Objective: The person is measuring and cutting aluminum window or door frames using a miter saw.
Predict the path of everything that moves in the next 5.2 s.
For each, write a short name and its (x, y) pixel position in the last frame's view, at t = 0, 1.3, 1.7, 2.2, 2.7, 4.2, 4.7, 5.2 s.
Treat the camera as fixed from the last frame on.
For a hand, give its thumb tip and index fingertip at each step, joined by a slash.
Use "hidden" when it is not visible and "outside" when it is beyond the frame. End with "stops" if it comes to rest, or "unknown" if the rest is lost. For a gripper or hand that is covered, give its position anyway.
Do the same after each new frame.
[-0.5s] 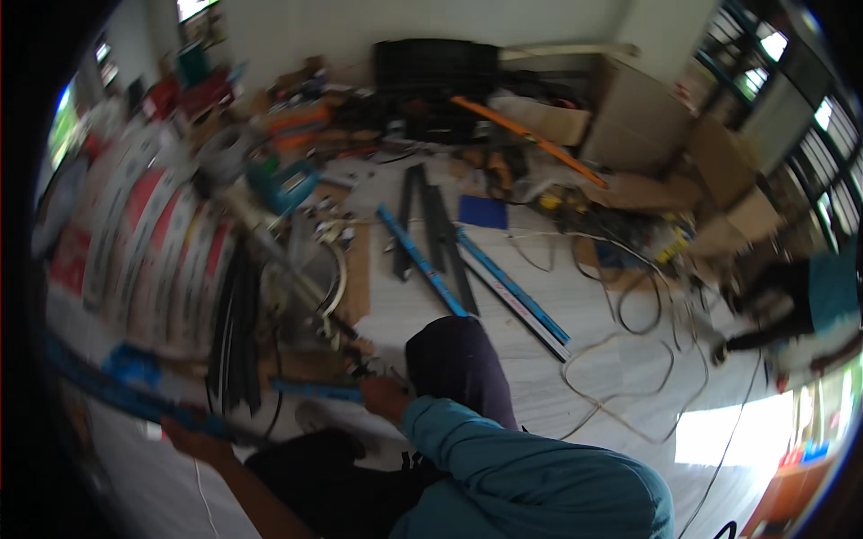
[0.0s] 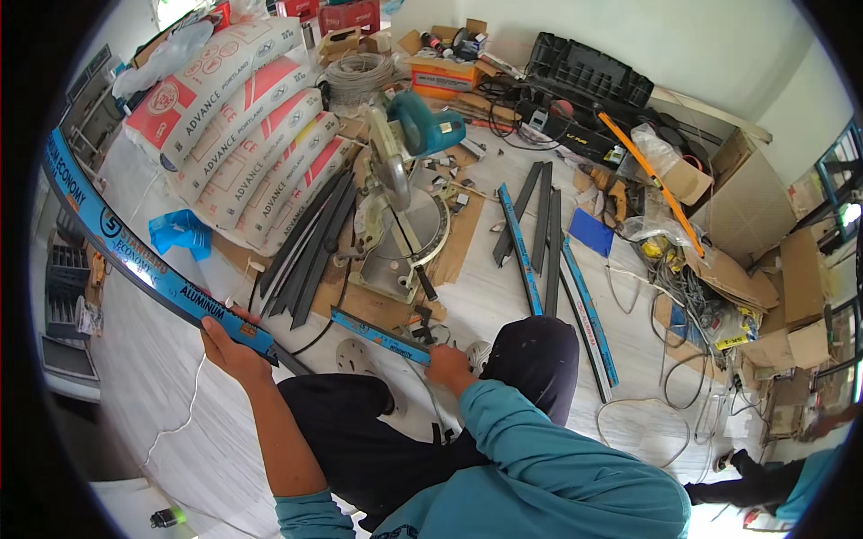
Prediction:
long dark aluminum frame profile with blue label film: (135, 263) (161, 242) (169, 198) (207, 172) (304, 160) (424, 197) (414, 203) (455, 187)
left hand: (202, 318)/(221, 306) (202, 310)/(221, 304) (219, 299)/(237, 298) (242, 282)/(257, 285) (311, 277)/(312, 276) outside outside (352, 427)/(307, 403)
right hand: (429, 368)/(434, 356) (429, 354)/(435, 342) (436, 354)/(443, 338) (432, 361)/(440, 347) (344, 255)/(344, 240) (378, 262)/(389, 233) (373, 267)/(385, 236) (403, 249)/(419, 216)

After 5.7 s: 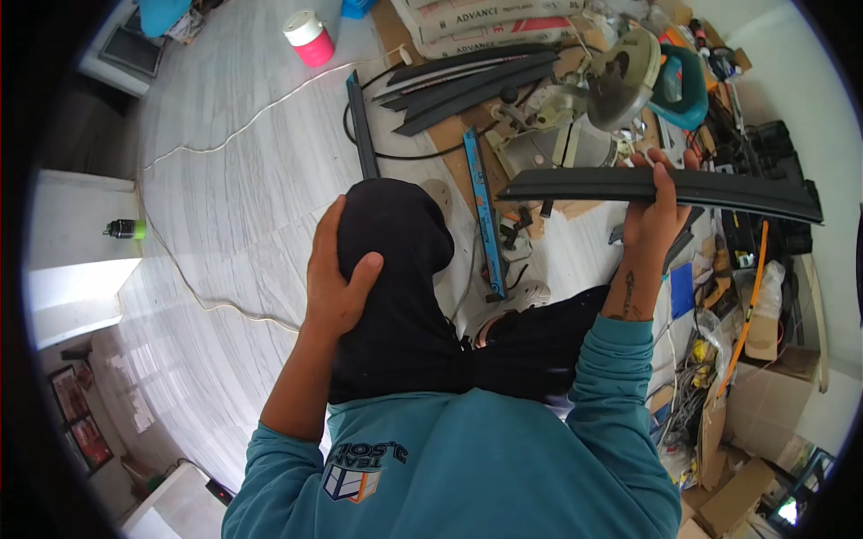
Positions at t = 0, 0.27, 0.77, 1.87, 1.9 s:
long dark aluminum frame profile with blue label film: (672, 187) (676, 186) (652, 185) (362, 58) (367, 59)
left hand: (378, 255)/(341, 200) (381, 255)/(344, 199) (368, 253)/(334, 200) (367, 72)/(398, 69) (369, 73)/(400, 70)
right hand: (660, 169)/(687, 153) (647, 169)/(669, 151) (625, 172)/(646, 151) (502, 241)/(511, 238) (502, 242)/(512, 237)

